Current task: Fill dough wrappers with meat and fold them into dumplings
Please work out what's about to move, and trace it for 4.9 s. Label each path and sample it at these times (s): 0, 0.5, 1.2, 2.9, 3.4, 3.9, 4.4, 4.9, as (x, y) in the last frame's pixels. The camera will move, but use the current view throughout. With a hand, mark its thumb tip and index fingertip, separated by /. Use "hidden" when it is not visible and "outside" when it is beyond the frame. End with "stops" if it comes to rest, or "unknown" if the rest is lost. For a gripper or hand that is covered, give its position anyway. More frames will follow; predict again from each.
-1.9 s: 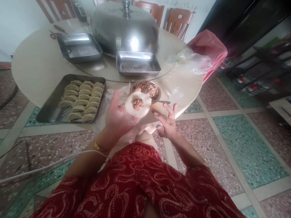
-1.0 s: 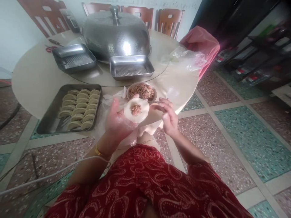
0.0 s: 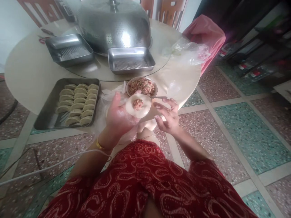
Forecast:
dough wrapper with meat filling: (138, 105) (142, 108) (143, 109) (139, 115) (142, 118) (141, 114) (141, 113) (133, 114)
left hand: (118, 91)/(140, 92) (121, 92)/(146, 95) (120, 90)/(148, 94) unknown
right hand: (155, 115)/(155, 108) (151, 114)/(153, 103) (153, 113)/(161, 106) (137, 124)/(137, 125) (142, 117)/(140, 114) (140, 114)/(135, 104) (138, 113)/(133, 113) (138, 114)/(134, 112)

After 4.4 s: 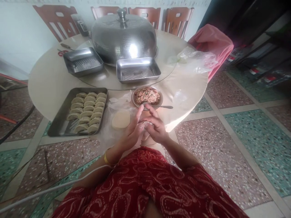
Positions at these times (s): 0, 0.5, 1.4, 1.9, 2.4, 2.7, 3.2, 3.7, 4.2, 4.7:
dough wrapper with meat filling: (146, 124) (139, 125) (131, 129) (133, 125) (131, 127) (129, 127) (126, 129) (126, 129) (125, 128) (124, 127)
left hand: (142, 124)/(143, 107) (136, 126)/(138, 121) (130, 126)/(132, 128) (129, 129)/(133, 124) (126, 130)/(127, 129) (126, 128)/(126, 131) (124, 128)/(125, 130) (123, 131)/(124, 131) (121, 129)/(121, 132) (123, 131)/(121, 129)
right hand: (144, 124)/(138, 124) (144, 125)/(140, 124) (133, 129)/(130, 130) (132, 127)/(129, 122) (135, 126)/(130, 125) (133, 126)/(128, 125) (130, 131)/(125, 130) (127, 130)/(121, 126) (127, 128)/(123, 127) (128, 125)/(123, 124)

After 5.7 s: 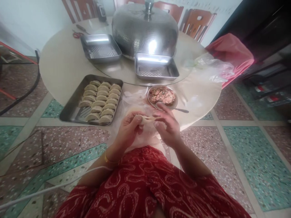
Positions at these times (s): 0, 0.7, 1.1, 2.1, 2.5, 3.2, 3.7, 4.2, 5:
dough wrapper with meat filling: (147, 120) (151, 123) (151, 124) (152, 125) (153, 125) (153, 126) (152, 125) (155, 126) (160, 133)
left hand: (143, 116)/(143, 117) (148, 124)/(148, 120) (149, 124)/(148, 121) (151, 125)/(151, 119) (152, 125)/(154, 123) (155, 127)/(153, 125) (155, 125)/(154, 121) (157, 126)/(156, 124) (163, 133)/(163, 130)
right hand: (155, 123)/(152, 114) (159, 123)/(156, 120) (159, 122)/(155, 122) (162, 126)/(154, 122) (160, 127)/(159, 127) (160, 124)/(155, 126) (161, 128)/(156, 121) (162, 127)/(158, 127) (179, 126)/(167, 117)

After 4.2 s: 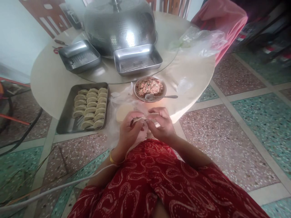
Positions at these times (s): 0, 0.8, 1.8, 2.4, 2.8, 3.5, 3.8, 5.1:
dough wrapper with meat filling: (141, 120) (146, 125) (164, 135) (164, 135) (165, 135) (163, 135) (162, 135) (167, 137)
left hand: (143, 119)/(142, 118) (149, 125)/(149, 122) (165, 138)/(166, 134) (168, 141)/(171, 139) (162, 136)/(163, 131) (166, 140)/(168, 137) (163, 141)/(167, 135) (165, 137)/(167, 137)
right hand: (148, 120)/(144, 120) (164, 114)/(152, 108) (163, 114)/(151, 114) (167, 113)/(151, 113) (165, 114)/(153, 113) unknown

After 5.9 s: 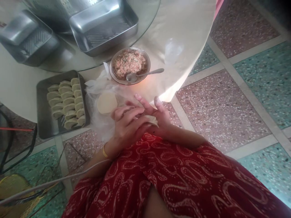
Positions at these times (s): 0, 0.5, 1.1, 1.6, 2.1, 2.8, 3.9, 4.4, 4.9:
dough wrapper with meat filling: (151, 121) (152, 119) (151, 116) (149, 119) (147, 121) (148, 122) (42, 122) (61, 118) (62, 118)
left hand: (149, 122)/(147, 121) (145, 120)/(144, 118) (141, 118)/(140, 121) (140, 120)/(139, 122) (140, 122)/(140, 122) (142, 124)/(144, 122) (46, 127)/(46, 120) (62, 122)/(68, 119) (62, 124)/(64, 120)
right hand: (156, 97)/(134, 96) (159, 94)/(139, 91) (161, 91)/(143, 86) (157, 93)/(136, 90) (153, 96)/(134, 95) (148, 98)/(130, 98) (120, 95)/(107, 97) (129, 92)/(115, 92) (131, 92)/(118, 92)

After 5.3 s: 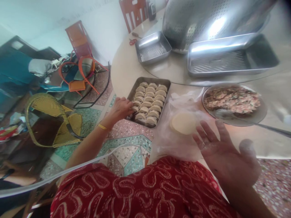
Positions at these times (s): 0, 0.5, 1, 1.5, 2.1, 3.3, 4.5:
round plain dough wrapper: (184, 123) (184, 123) (186, 123) (185, 122) (186, 121) (184, 117) (186, 115)
left hand: (132, 111)/(130, 108) (129, 107)/(127, 105) (182, 133)/(181, 128) (180, 128)/(179, 128) (181, 129)/(178, 129) (182, 124)/(179, 124) (174, 101)/(198, 100)
right hand: (249, 138)/(217, 122) (257, 140)/(224, 124) (240, 160)/(228, 148) (245, 170)/(233, 158) (199, 139)/(193, 134) (186, 125)/(184, 126) (199, 137)/(193, 137)

